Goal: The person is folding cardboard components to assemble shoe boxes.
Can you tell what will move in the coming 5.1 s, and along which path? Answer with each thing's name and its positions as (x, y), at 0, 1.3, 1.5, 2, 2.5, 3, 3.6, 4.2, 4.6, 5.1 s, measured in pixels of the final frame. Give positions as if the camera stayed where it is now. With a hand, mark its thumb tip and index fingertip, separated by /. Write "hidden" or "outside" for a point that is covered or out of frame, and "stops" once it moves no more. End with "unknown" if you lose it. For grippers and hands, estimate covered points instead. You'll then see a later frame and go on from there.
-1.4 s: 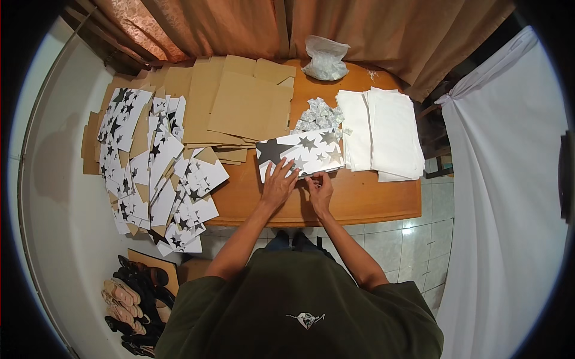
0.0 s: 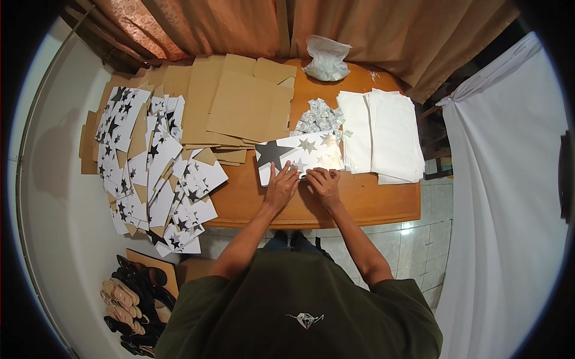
left hand: (297, 181)/(298, 174) (295, 188)/(294, 187) (294, 188)/(293, 186) (294, 186)/(295, 173) (302, 187)/(300, 176) (303, 186)/(302, 176) (306, 187)/(307, 178) (266, 175)/(253, 168) (268, 178)/(262, 172) (259, 166)/(256, 163)
right hand: (311, 184)/(308, 175) (310, 191)/(305, 186) (307, 191)/(305, 187) (305, 188)/(308, 183) (308, 187)/(310, 182) (316, 189)/(324, 176) (322, 187)/(328, 176) (334, 176)/(345, 169) (335, 180)/(340, 179) (333, 183)/(349, 172)

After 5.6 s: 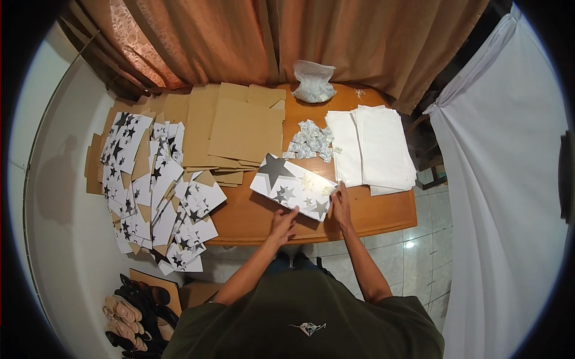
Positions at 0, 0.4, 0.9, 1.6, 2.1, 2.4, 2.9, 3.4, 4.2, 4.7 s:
assembled white shoe box with black stars: (294, 187) (288, 180) (272, 155) (144, 242) outside hidden hidden hidden hidden hidden
left hand: (296, 208)/(282, 209) (286, 206)/(270, 197) (269, 200)/(246, 182) (171, 308)/(145, 296) outside unknown
right hand: (333, 193)/(340, 183) (320, 197)/(325, 184) (312, 186)/(319, 167) (208, 261)/(192, 233) outside unknown

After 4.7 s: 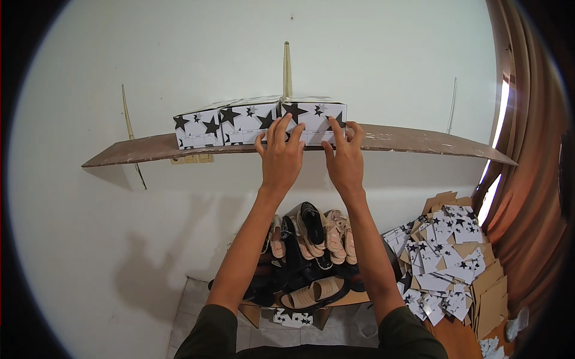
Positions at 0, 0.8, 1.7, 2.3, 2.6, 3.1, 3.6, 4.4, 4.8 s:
assembled white shoe box with black stars: (314, 122) (308, 120) (304, 112) (304, 112) (304, 112) (304, 112) (304, 112) hidden hidden
left hand: (300, 143)/(301, 126) (307, 142)/(291, 124) (284, 235)/(283, 215) (382, 301)/(387, 290) (430, 322)/(432, 311) (443, 316)/(441, 307) (438, 275)/(435, 270) (432, 238)/(425, 234) (427, 238)/(419, 232)
right hand: (325, 143)/(333, 120) (319, 145)/(326, 132) (342, 227)/(361, 198) (417, 335)/(435, 326) (447, 358)/(460, 351) (463, 337)/(471, 330) (465, 291)/(471, 286) (466, 248)/(471, 247) (464, 244)/(470, 244)

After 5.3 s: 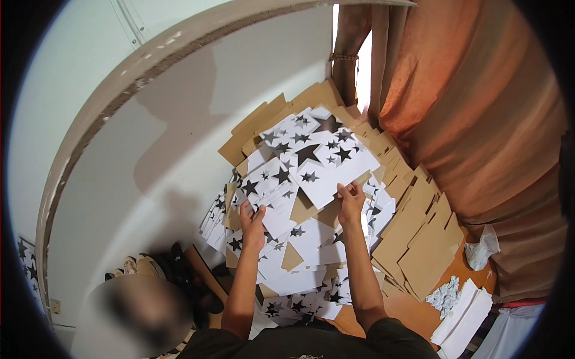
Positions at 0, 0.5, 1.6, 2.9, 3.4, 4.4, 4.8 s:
foldable star-patterned shoe box blank: (307, 164) (332, 193) (459, 329) (454, 322) (444, 318) (425, 320) (428, 320)
left hand: (263, 207)/(251, 199) (272, 249)/(255, 232) (402, 315)/(403, 295) (422, 300)/(412, 279) (404, 309)/(403, 287) (382, 339)/(404, 324) (391, 336)/(399, 329)
right hand: (338, 184)/(350, 178) (365, 230)/(377, 218) (456, 351)/(461, 349) (454, 342)/(458, 338) (446, 339)/(450, 335) (408, 339)/(418, 331) (411, 342)/(428, 333)

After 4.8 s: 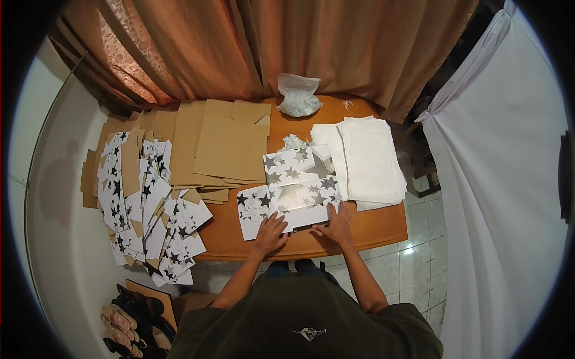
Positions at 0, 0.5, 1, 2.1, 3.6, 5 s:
foldable star-patterned shoe box blank: (293, 194) (300, 191) (287, 177) (274, 179) (269, 202) (280, 202)
left hand: (285, 234)/(286, 223) (273, 190)/(274, 185) (246, 170)/(248, 167) (246, 184)/(247, 182) (247, 227)/(240, 211) (260, 219)/(251, 198)
right hand: (317, 226)/(330, 204) (335, 188)/(369, 179) (344, 182)/(350, 175) (314, 181)/(315, 180) (294, 195)/(298, 191) (307, 183)/(308, 187)

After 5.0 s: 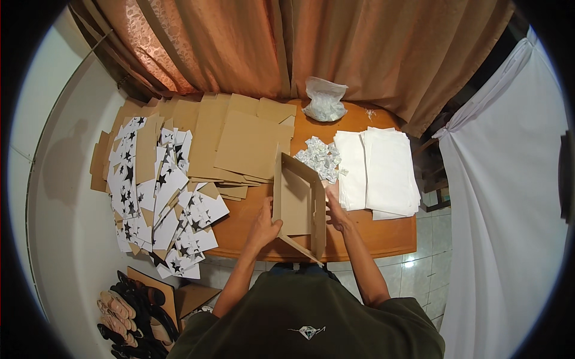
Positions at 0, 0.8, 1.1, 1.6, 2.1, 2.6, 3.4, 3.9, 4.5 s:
left hand: (278, 220)/(271, 198) (286, 225)/(282, 209) (286, 223)/(281, 210) (277, 217)/(274, 201) (276, 213)/(273, 194) (273, 215)/(270, 190) (291, 224)/(279, 206) (299, 232)/(289, 205) (294, 221)/(287, 199)
right hand: (328, 188)/(326, 192) (314, 188)/(328, 190) (295, 217)/(322, 192) (295, 222)/(322, 196) (312, 200)/(316, 196) (322, 176)/(326, 185) (301, 208)/(321, 196) (301, 217)/(319, 193) (298, 223)/(320, 199)

